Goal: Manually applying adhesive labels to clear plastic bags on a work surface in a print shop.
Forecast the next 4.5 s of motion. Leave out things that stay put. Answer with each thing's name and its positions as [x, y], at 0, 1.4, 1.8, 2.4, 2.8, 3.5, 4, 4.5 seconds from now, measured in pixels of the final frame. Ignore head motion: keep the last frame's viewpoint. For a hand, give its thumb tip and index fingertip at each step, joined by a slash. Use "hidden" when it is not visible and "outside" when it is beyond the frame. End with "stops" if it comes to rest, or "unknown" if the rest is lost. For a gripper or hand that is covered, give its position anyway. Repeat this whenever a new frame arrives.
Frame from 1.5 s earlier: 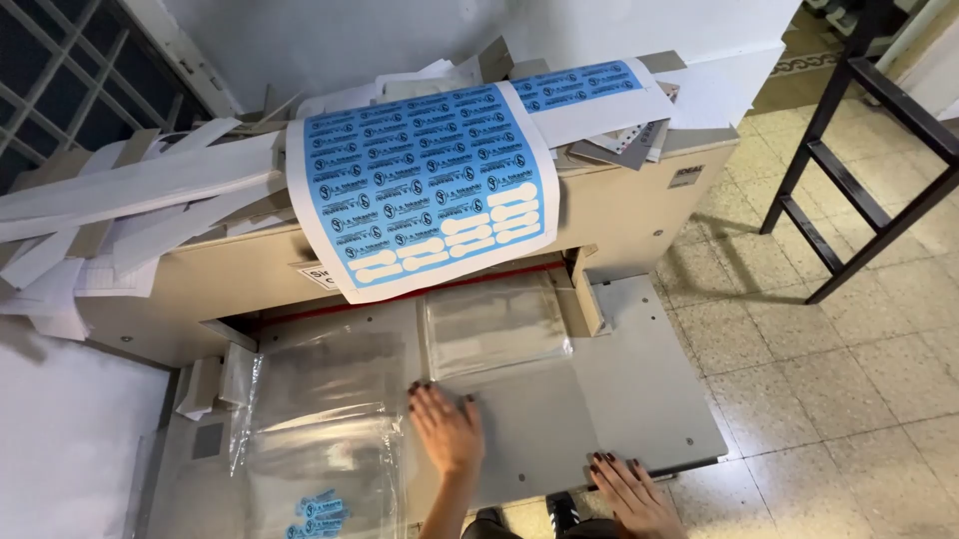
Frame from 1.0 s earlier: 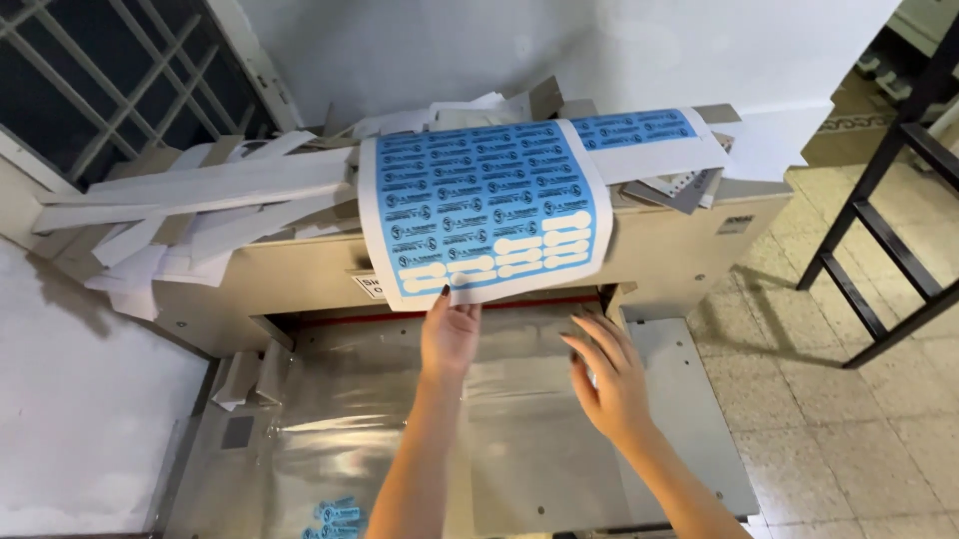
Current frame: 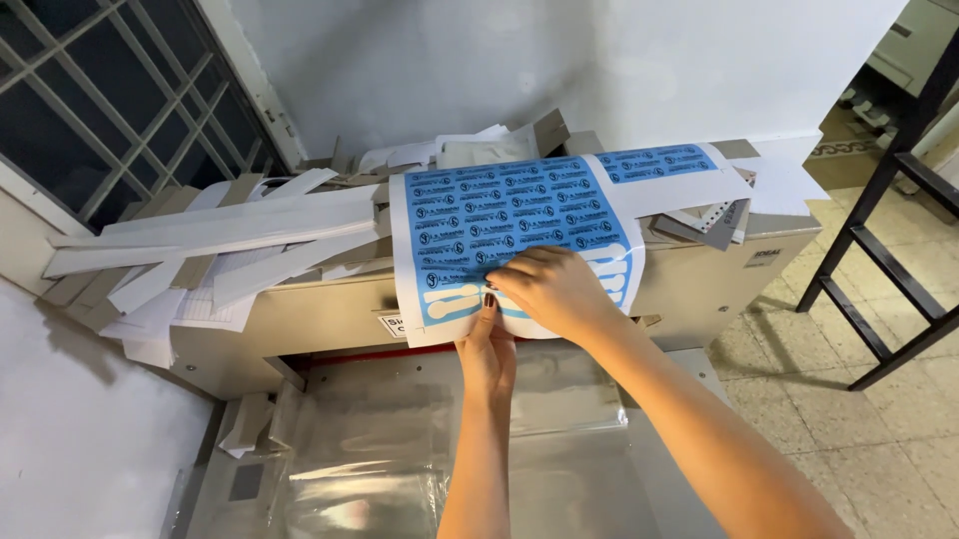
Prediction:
small blue adhesive label: [499, 279] [560, 231] [568, 466] outside outside [564, 525] stops
left hand: [488, 294]/[472, 273] [504, 333]/[498, 318] [562, 455]/[583, 462] outside/[606, 495] outside/[582, 514] [561, 535]/[556, 514] [562, 537]/[553, 520] [566, 533]/[561, 524]
right hand: [500, 277]/[500, 284] [575, 237]/[576, 230] [606, 512]/[599, 502] outside/[626, 532] outside [589, 533]/[596, 532] stops

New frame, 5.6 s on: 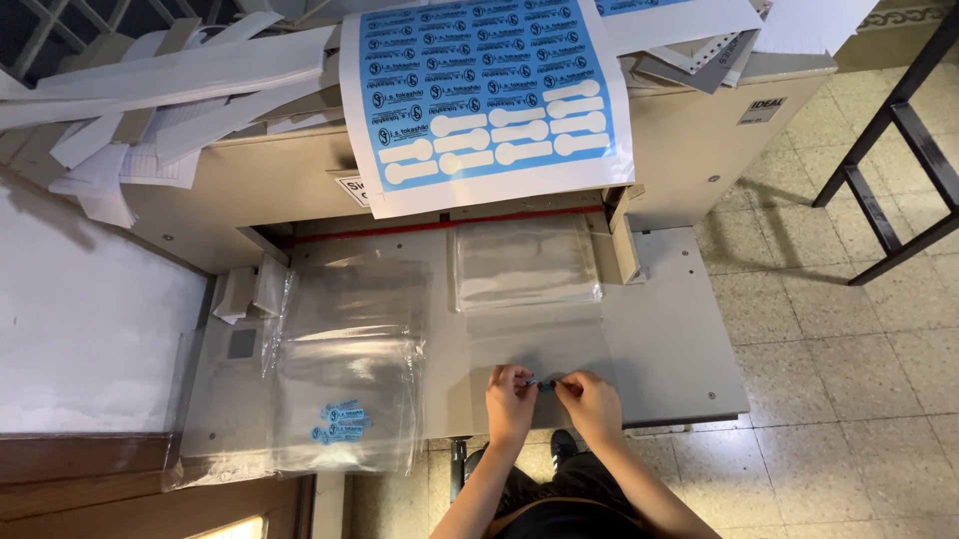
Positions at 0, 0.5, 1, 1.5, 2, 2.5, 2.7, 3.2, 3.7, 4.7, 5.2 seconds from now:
small blue adhesive label: [542, 382] [543, 385] [542, 387] [546, 388] [545, 388] [545, 390] [547, 389] [544, 387] [540, 393] [597, 349] [597, 348]
left hand: [532, 385]/[530, 377] [530, 385]/[531, 379] [530, 387]/[522, 372] [536, 389]/[529, 379] [534, 389]/[530, 379] [534, 393]/[527, 379] [534, 393]/[528, 381] [533, 389]/[532, 380] [523, 383]/[513, 373] [553, 338]/[542, 305] [556, 315]/[537, 291]
right hand: [556, 385]/[559, 389] [556, 384]/[559, 390] [557, 385]/[559, 390] [558, 389]/[561, 394] [559, 390]/[562, 397] [558, 391]/[564, 396] [559, 391]/[564, 396] [560, 390]/[564, 391] [554, 394]/[553, 392] [589, 406]/[604, 360] [590, 404]/[607, 360]

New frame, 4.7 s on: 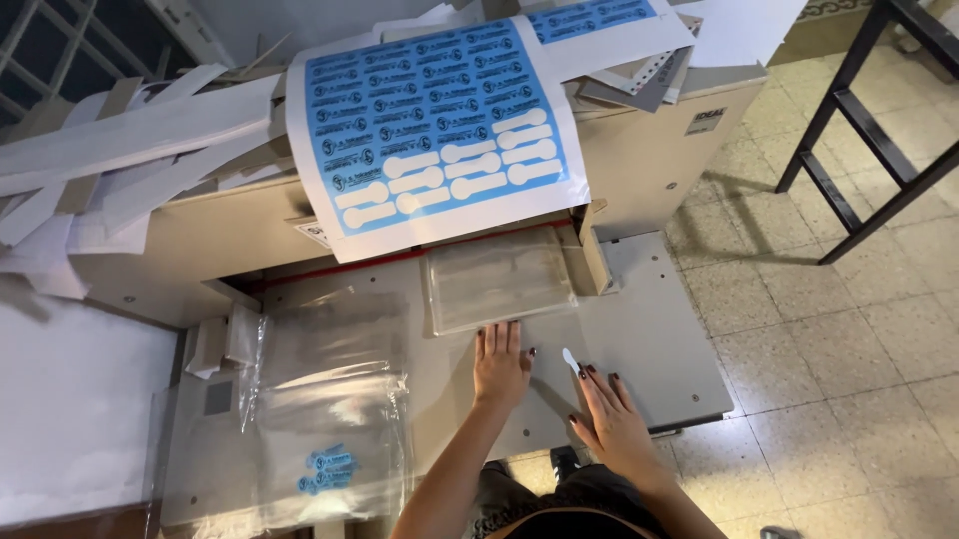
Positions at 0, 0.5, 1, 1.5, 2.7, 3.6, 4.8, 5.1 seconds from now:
small blue adhesive label: [571, 361] [571, 360] [577, 358] [586, 382] [517, 403] stops
left hand: [529, 353]/[515, 321] [530, 330]/[509, 307] [515, 434]/[497, 391] [476, 452]/[491, 427] [506, 417]/[498, 404] [504, 407]/[502, 419] stops
right hand: [570, 420]/[578, 372] [571, 417]/[581, 371] [578, 414]/[588, 371] [585, 438]/[588, 396] [535, 402]/[536, 401] [531, 404]/[538, 408] stops

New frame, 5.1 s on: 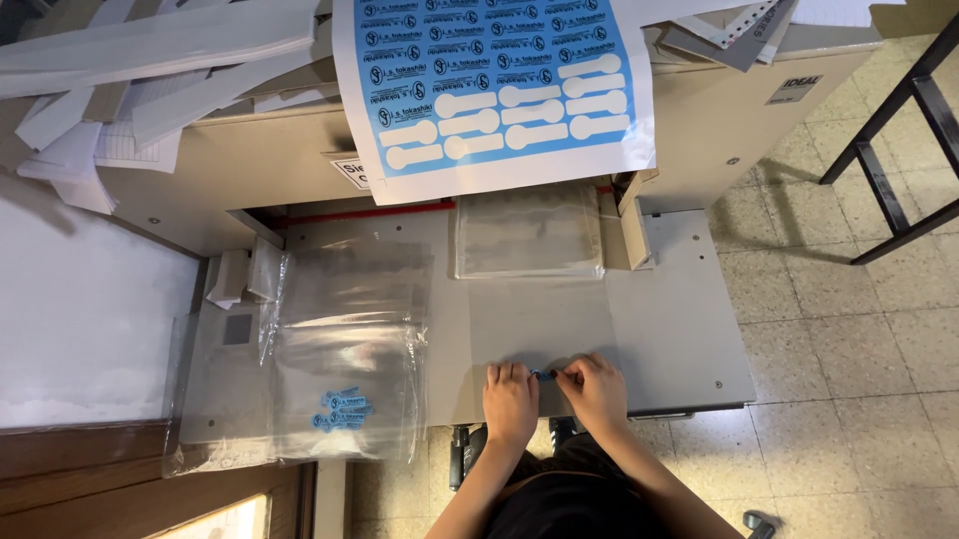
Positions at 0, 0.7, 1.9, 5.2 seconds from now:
small blue adhesive label: [541, 374] [540, 377] [562, 377] [317, 402]
clear plastic bag: [542, 347] [542, 347] [542, 347] [346, 379]
left hand: [530, 375]/[525, 382] [528, 380]/[519, 374] [558, 423]/[561, 385] [388, 393]/[396, 384]
right hand: [557, 374]/[566, 381] [557, 377]/[567, 381] [586, 383]/[596, 388] [586, 217]/[586, 213]

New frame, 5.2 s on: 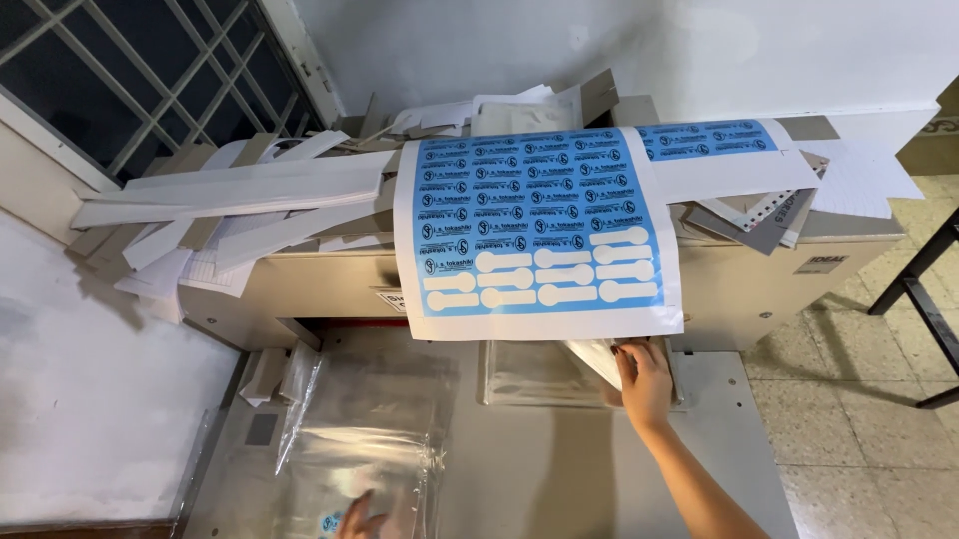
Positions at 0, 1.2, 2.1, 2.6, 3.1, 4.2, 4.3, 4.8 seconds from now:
clear plastic bag: [587, 364] [572, 354] [575, 489] [576, 505] [579, 527] outside [555, 523] [555, 523]
left hand: [405, 513]/[415, 502] [497, 372]/[481, 346] [513, 515]/[522, 518] [529, 531]/[532, 537] outside outside outside outside
right hand: [620, 352]/[620, 347] [598, 338]/[609, 342] [633, 518]/[629, 515] outside/[638, 523] outside outside outside [706, 522]/[697, 497]

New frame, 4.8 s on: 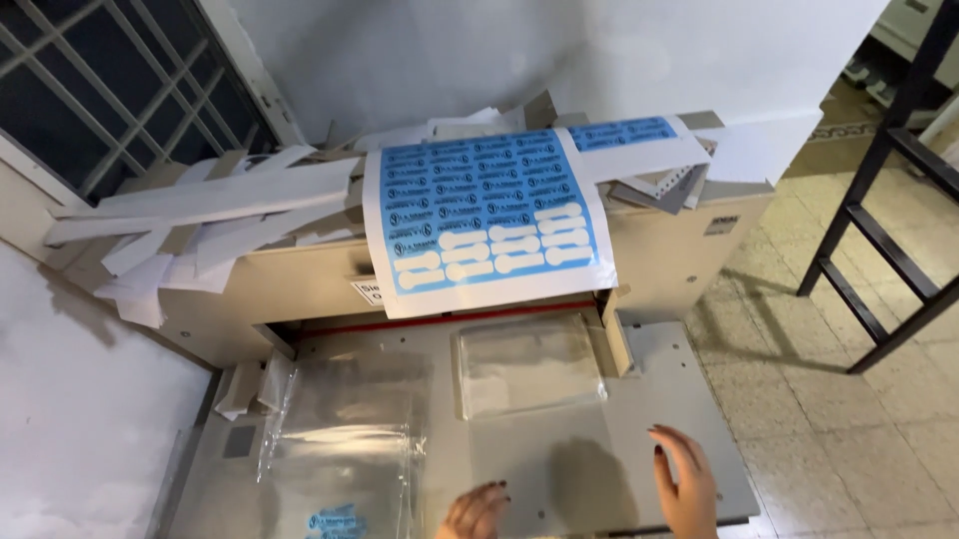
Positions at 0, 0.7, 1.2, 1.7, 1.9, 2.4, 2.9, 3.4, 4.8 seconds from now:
small blue adhesive label: [415, 249] [415, 249] [415, 249] [425, 246] [477, 206] [514, 367] [548, 465] [543, 487] [540, 490]
left hand: [488, 509]/[506, 495] [409, 256]/[402, 249] [412, 253]/[409, 253] [413, 268]/[407, 267] [404, 264]/[387, 256] [489, 359]/[504, 363] [529, 468]/[534, 473] [533, 492]/[537, 501] [533, 495]/[534, 510]
right hand: [660, 451]/[650, 432] [494, 271]/[478, 263] [411, 248]/[408, 251] [421, 242]/[417, 246] [478, 205]/[478, 200] [532, 383]/[538, 364] [571, 460]/[570, 464] [564, 490]/[567, 493] [556, 489]/[563, 496]

